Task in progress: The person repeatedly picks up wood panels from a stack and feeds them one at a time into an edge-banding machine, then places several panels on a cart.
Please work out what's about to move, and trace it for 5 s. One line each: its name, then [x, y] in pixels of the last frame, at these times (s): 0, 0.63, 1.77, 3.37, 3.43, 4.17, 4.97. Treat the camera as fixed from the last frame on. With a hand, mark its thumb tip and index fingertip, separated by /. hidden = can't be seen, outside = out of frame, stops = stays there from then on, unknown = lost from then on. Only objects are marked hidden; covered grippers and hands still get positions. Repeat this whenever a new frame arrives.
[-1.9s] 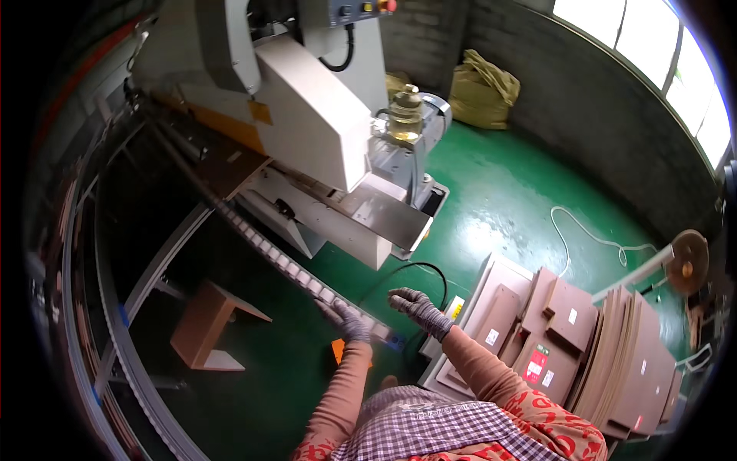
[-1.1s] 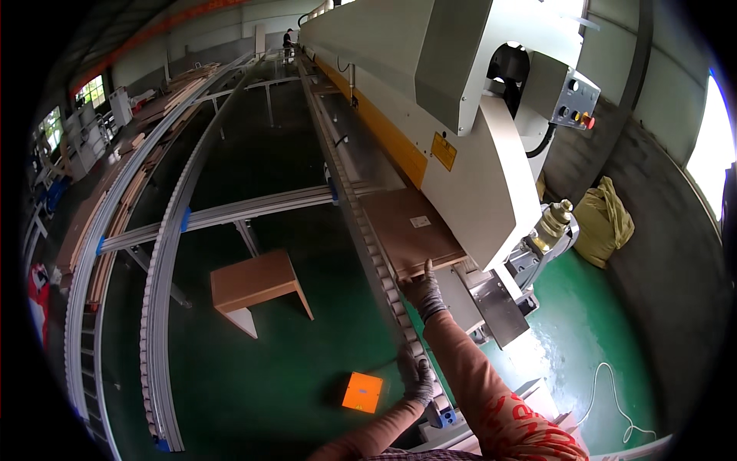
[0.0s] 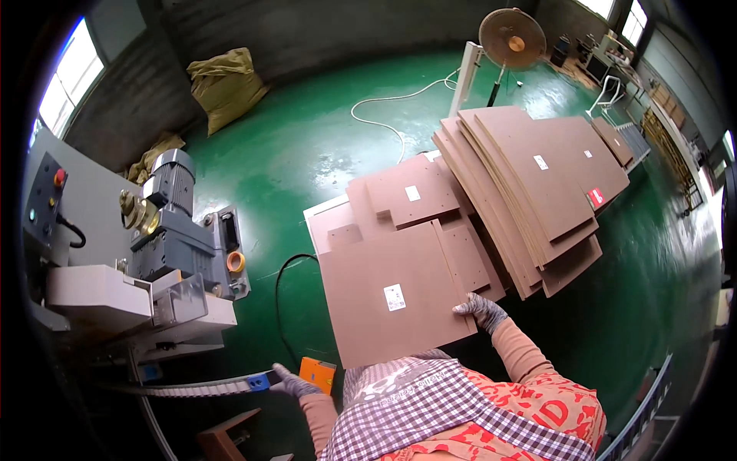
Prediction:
brown grooved wood panel with white label: [394, 295] [442, 267] [433, 276] hidden hidden [439, 273] [439, 273]
brown square wood panel with white label: hidden hidden hidden [133, 369] [133, 369] [181, 322] [405, 205]
left hand: [274, 366]/[273, 375] [393, 305]/[384, 297] [370, 355]/[364, 352] [210, 378]/[202, 393] [210, 380]/[202, 394] [206, 386]/[202, 391] [232, 381]/[225, 394]
right hand: [456, 309]/[445, 301] [475, 283]/[487, 269] [452, 296]/[456, 275] [172, 346]/[175, 354] [168, 346]/[171, 354] [223, 310]/[222, 310] [437, 215]/[429, 216]

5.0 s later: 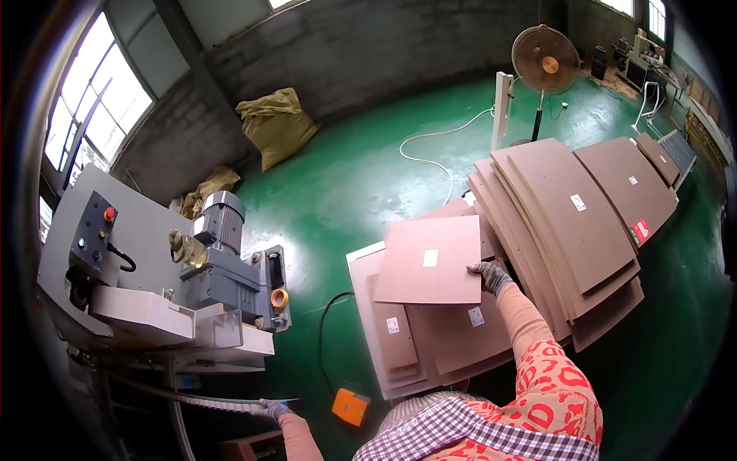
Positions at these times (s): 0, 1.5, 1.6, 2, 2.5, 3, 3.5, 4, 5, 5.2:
brown square wood panel with white label: [431, 260] [465, 318] [466, 320] [444, 320] [444, 320] [444, 320] [444, 320] [444, 320] hidden hidden
brown square wood panel with white label: hidden hidden hidden [148, 387] [148, 387] [148, 387] [182, 374] [401, 343] [478, 323] [475, 321]
left hand: [259, 400]/[251, 409] [265, 391]/[255, 404] [266, 389]/[256, 403] [269, 394]/[255, 409] [273, 393]/[258, 409] [276, 393]/[261, 404] [272, 401]/[257, 408] [292, 392]/[278, 391] [449, 359]/[444, 351] [448, 353]/[443, 350]
right hand: [468, 267]/[463, 266] [444, 301]/[449, 269] [447, 302]/[451, 269] [454, 308]/[453, 273] [307, 348]/[309, 345] [212, 365]/[213, 372] [247, 356]/[247, 355] [464, 359]/[456, 350] [509, 343]/[539, 323] [508, 340]/[539, 320]

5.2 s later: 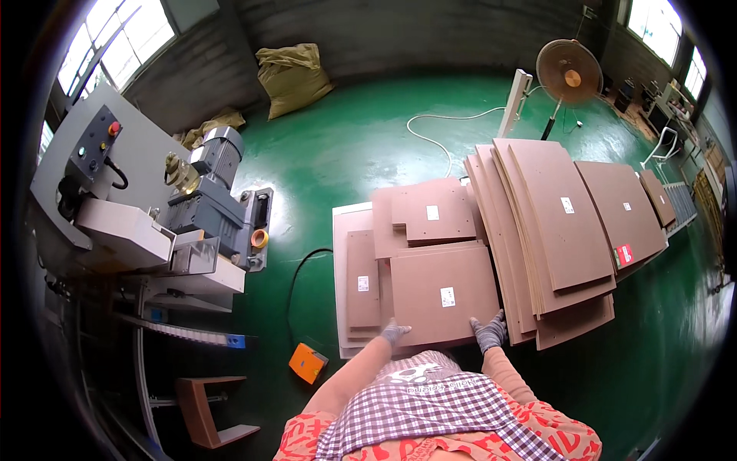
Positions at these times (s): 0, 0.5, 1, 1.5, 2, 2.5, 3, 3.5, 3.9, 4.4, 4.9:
brown square wood panel with white label: [444, 296] [450, 287] [470, 277] [470, 277] [470, 277] [470, 277] [470, 277] [470, 277] hidden hidden hidden
brown square wood panel with white label: hidden [100, 319] [100, 319] [100, 319] [100, 319] [132, 315] [241, 299] [427, 297] [446, 285] stops
left hand: [412, 320]/[408, 318] [385, 321]/[380, 309] [219, 338]/[205, 332] [210, 318]/[194, 315] [208, 321]/[200, 318] [221, 323]/[206, 315] [229, 311]/[210, 304] [374, 307]/[370, 307] [404, 313]/[390, 299] [418, 324]/[397, 303] [368, 310]/[357, 296]
right hand: [473, 322]/[507, 310] [461, 317]/[484, 296] [312, 304]/[313, 299] [210, 301]/[214, 305] [205, 313]/[198, 311] [188, 294]/[190, 299] [345, 299]/[342, 296] [466, 319]/[474, 315] [457, 332]/[478, 306] [462, 346]/[481, 315] [435, 313]/[443, 293]

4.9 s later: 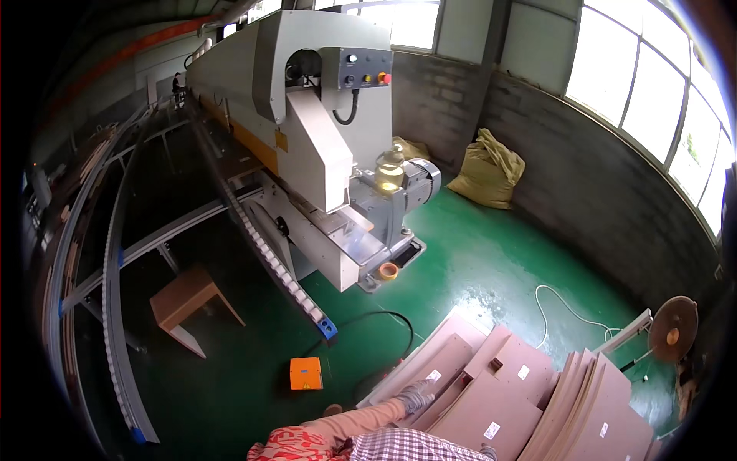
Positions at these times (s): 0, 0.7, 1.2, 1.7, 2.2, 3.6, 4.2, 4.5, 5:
brown square wood panel with white label: [238, 165] [238, 165] [238, 165] [259, 195] [385, 207] [550, 367] [541, 369] [534, 372] [524, 370]
left hand: [433, 398]/[433, 382] [322, 275]/[308, 252] [318, 276]/[306, 259] [305, 274]/[296, 259] [309, 277]/[294, 261] [491, 363]/[487, 357] [490, 371]/[486, 364] [475, 369]/[477, 370] [440, 364]/[441, 356]
right hand: [467, 438]/[482, 430] [366, 303]/[363, 304] [318, 252]/[307, 259] [296, 246]/[289, 245] [385, 303]/[380, 301] outside outside outside outside

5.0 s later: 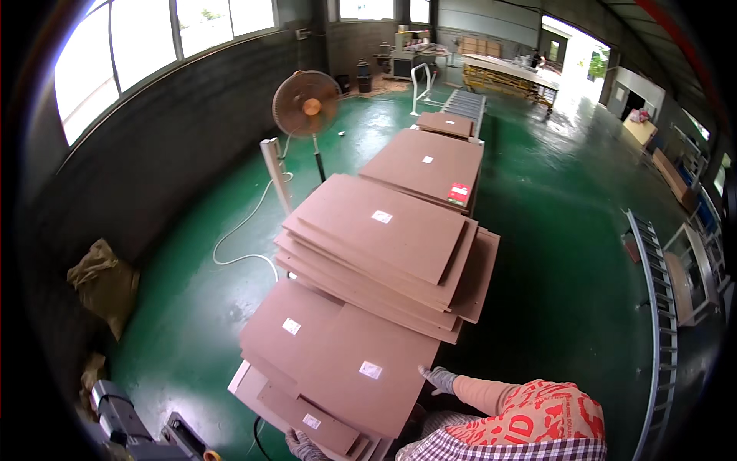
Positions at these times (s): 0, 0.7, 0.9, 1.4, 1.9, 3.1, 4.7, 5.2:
brown wood panel with white label: hidden hidden hidden hidden outside [298, 309] hidden hidden
right hand: [424, 370]/[430, 370] outside outside unknown

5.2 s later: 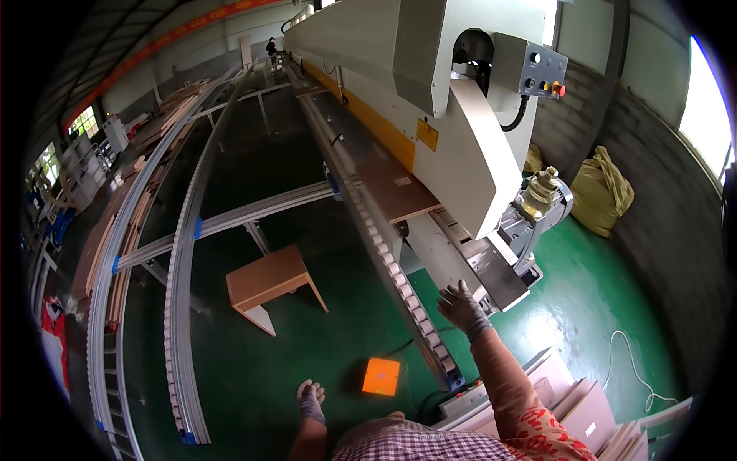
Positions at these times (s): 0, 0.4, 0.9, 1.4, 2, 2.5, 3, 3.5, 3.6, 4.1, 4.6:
brown wood panel with drilled holes: [396, 188] [396, 188] [493, 260] [638, 426] [620, 436] [601, 439] [592, 428] stops
brown wood panel with white label: hidden hidden hidden hidden hidden hidden hidden [374, 162] [374, 162] [374, 162] [394, 197]
left hand: [311, 384]/[307, 380] [302, 399]/[300, 397] [326, 344]/[322, 332] [519, 373]/[520, 367] [579, 407]/[582, 399] [559, 412]/[559, 402] [499, 411]/[501, 406] [435, 324]/[434, 307] [407, 304]/[399, 286] [359, 243]/[343, 234] [359, 219]/[345, 224]
right hand: [464, 282]/[445, 287] [444, 271]/[428, 262] [481, 297]/[475, 294] [556, 447]/[549, 437] outside outside outside [507, 441]/[501, 444] [500, 413]/[495, 414] [480, 433]/[478, 432] [465, 457]/[466, 455]

